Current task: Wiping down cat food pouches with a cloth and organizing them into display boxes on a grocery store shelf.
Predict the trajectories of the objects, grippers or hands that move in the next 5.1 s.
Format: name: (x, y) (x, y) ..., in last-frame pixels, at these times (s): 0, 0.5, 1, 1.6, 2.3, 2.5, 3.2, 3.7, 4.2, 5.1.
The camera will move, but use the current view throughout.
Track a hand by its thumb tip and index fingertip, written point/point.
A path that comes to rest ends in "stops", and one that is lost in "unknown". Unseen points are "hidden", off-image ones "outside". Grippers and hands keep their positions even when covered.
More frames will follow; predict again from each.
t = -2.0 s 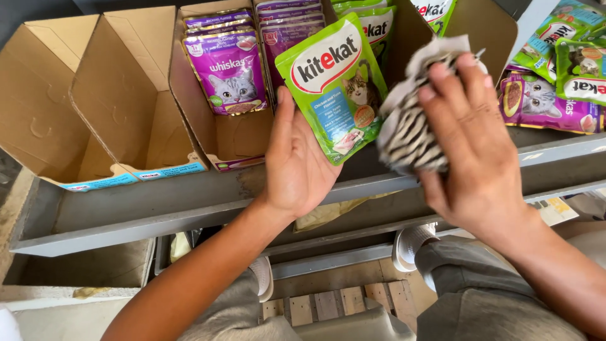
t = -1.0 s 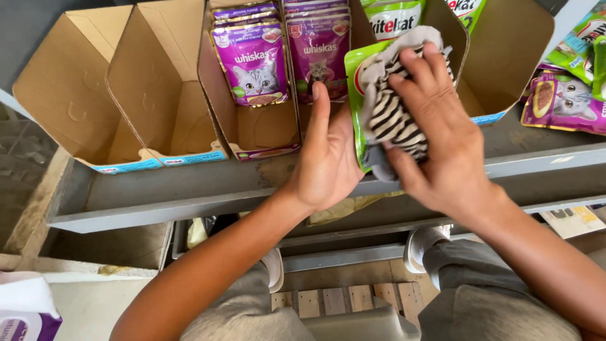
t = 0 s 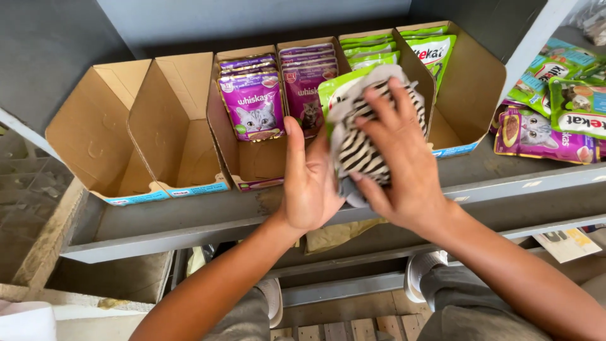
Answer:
striped cloth: (371, 135) (361, 138) (351, 145) (428, 136) (395, 143) (355, 144) (362, 142) (354, 165) (374, 163) (488, 191)
green Kitekat pouch: (348, 104) (365, 105) (348, 105) (378, 108) (344, 128) (335, 121) (339, 129) (361, 117) (317, 126) (478, 119)
left hand: (287, 123)/(366, 99) (292, 120)/(368, 102) (280, 127)/(342, 105) (340, 143)/(319, 96) (313, 132)/(355, 109) (289, 135)/(353, 119) (295, 141)/(356, 119) (300, 147)/(358, 135) (269, 131)/(322, 106) (485, 152)/(485, 76)
right hand: (352, 169)/(357, 122) (346, 176)/(348, 125) (335, 198)/(328, 140) (401, 155)/(409, 147) (383, 187)/(409, 103) (342, 183)/(342, 128) (350, 173)/(350, 116) (350, 212)/(331, 157) (370, 204)/(355, 156) (476, 171)/(465, 164)

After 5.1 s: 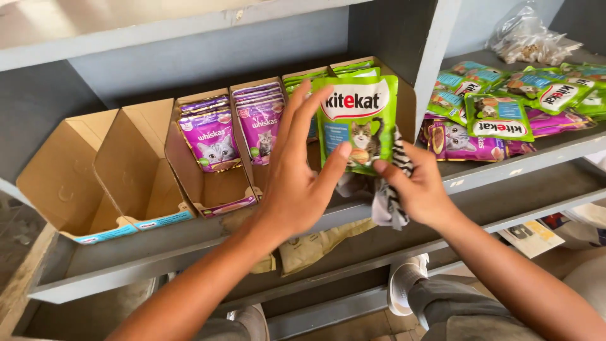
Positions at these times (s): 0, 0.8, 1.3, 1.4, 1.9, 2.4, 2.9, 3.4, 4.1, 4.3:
striped cloth: (393, 182) (407, 160) (404, 166) (405, 165) (404, 167) (402, 167) (409, 171) (408, 172) (439, 161) (457, 168)
green Kitekat pouch: (358, 123) (401, 58) (376, 75) (371, 77) (369, 92) (378, 98) (370, 90) (365, 93) stops
left hand: (347, 146)/(329, 91) (384, 54)/(370, 53) (361, 61)/(359, 59) (360, 64)/(360, 57) (363, 75)/(358, 58) (365, 64)/(363, 70) (395, 132)/(390, 134) (390, 126)/(382, 129) (472, 107)/(444, 120) (521, 112)/(499, 123)
right hand: (381, 167)/(372, 162) (405, 178)/(400, 146) (391, 177)/(385, 152) (391, 177)/(386, 152) (391, 179)/(387, 151) (392, 180)/(386, 152) (392, 182)/(390, 160) (389, 186)/(392, 172) (386, 189)/(409, 189) (395, 190)/(415, 188)

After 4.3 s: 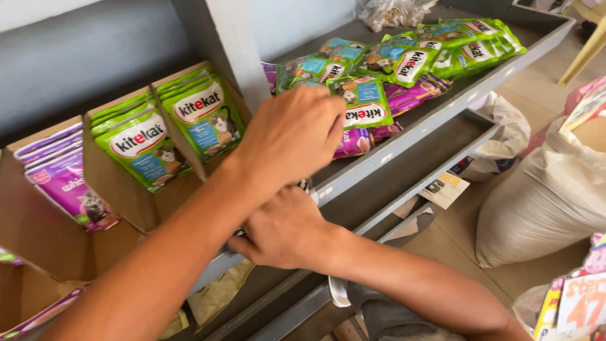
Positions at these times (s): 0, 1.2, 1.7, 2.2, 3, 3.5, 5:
striped cloth: (298, 188) (237, 217) (233, 189) (182, 215) (69, 249) (70, 263) (63, 266)
green Kitekat pouch: (363, 102) (332, 110) (116, 200) (149, 232) (55, 258) (68, 220) (81, 210)
left hand: (335, 113)/(324, 127) (309, 110)/(303, 95) (115, 254)/(102, 222) (126, 275)/(138, 227) (5, 272)/(46, 238) outside/(61, 226) outside/(73, 227)
right hand: (227, 241)/(261, 224) (231, 245)/(214, 200) (231, 162)/(225, 167) (156, 207)/(159, 201) (78, 295)/(43, 239) (72, 326)/(26, 274) (66, 325)/(29, 278)

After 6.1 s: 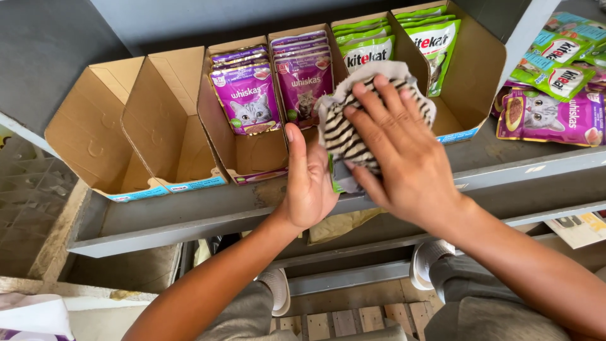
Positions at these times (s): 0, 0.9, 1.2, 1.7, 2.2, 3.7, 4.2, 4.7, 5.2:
striped cloth: (365, 123) (359, 134) (350, 135) (347, 143) (358, 127) (367, 125) (352, 144) (365, 126) (355, 140)
green Kitekat pouch: (343, 152) (335, 159) (339, 139) (347, 102) (326, 127) (334, 124) (343, 100) (343, 109) (364, 94)
left hand: (289, 130)/(359, 111) (291, 132)/(353, 114) (288, 130)/(342, 106) (283, 129)/(351, 109) (303, 127)/(349, 105) (297, 124)/(356, 95) (303, 137)/(326, 115) (300, 128)/(357, 95) (297, 131)/(357, 113)
right hand: (346, 161)/(349, 107) (344, 169)/(343, 114) (338, 178)/(328, 121) (334, 194)/(318, 143) (345, 152)/(349, 100) (362, 153)/(364, 98) (350, 188)/(336, 137) (362, 165)/(358, 107) (352, 193)/(332, 142)

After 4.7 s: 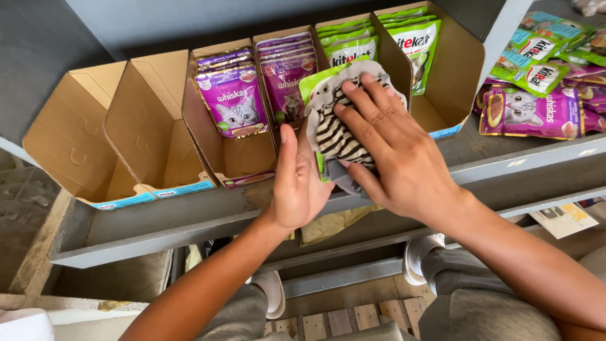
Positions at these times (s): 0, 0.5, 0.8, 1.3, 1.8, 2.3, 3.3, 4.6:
striped cloth: (348, 125) (339, 140) (339, 146) (348, 133) (335, 143) (345, 127) (342, 135) (340, 127)
green Kitekat pouch: (327, 109) (346, 94) (330, 97) (323, 118) (331, 96) (320, 118) (323, 107) (310, 116)
left hand: (285, 129)/(340, 95) (282, 132)/(340, 113) (264, 130)/(327, 112) (282, 123)/(344, 108) (276, 126)/(344, 111) (273, 123)/(351, 101) (283, 129)/(346, 107) (264, 127)/(336, 108)
right hand: (347, 165)/(340, 107) (339, 192)/(316, 142) (340, 198)/(319, 149) (344, 168)/(340, 117) (334, 193)/(314, 144) (343, 160)/(343, 104) (342, 166)/(343, 112) (339, 166)/(333, 109)

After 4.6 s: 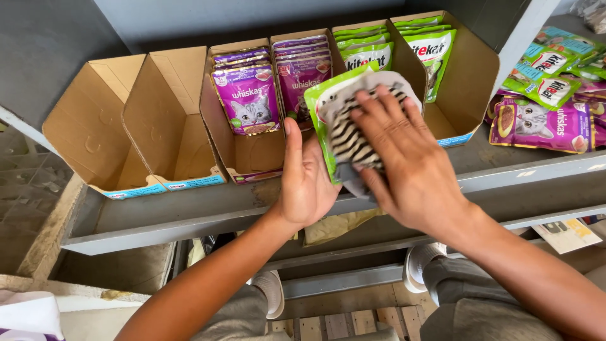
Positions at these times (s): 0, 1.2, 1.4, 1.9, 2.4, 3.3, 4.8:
striped cloth: (362, 128) (354, 142) (354, 144) (354, 143) (348, 155) (361, 164) (370, 148)
green Kitekat pouch: (331, 116) (350, 103) (345, 105) (329, 109) (323, 105) (312, 107) (310, 115)
left hand: (285, 124)/(359, 109) (292, 126)/(358, 115) (290, 124)/(362, 117) (278, 129)/(342, 108) (305, 125)/(340, 121) (288, 123)/(325, 102) (288, 120)/(330, 97)
right hand: (358, 167)/(356, 110) (356, 191)/(339, 137) (350, 194)/(334, 141) (356, 182)/(346, 130) (344, 205)/(329, 153) (357, 208)/(345, 156) (374, 187)/(358, 137)

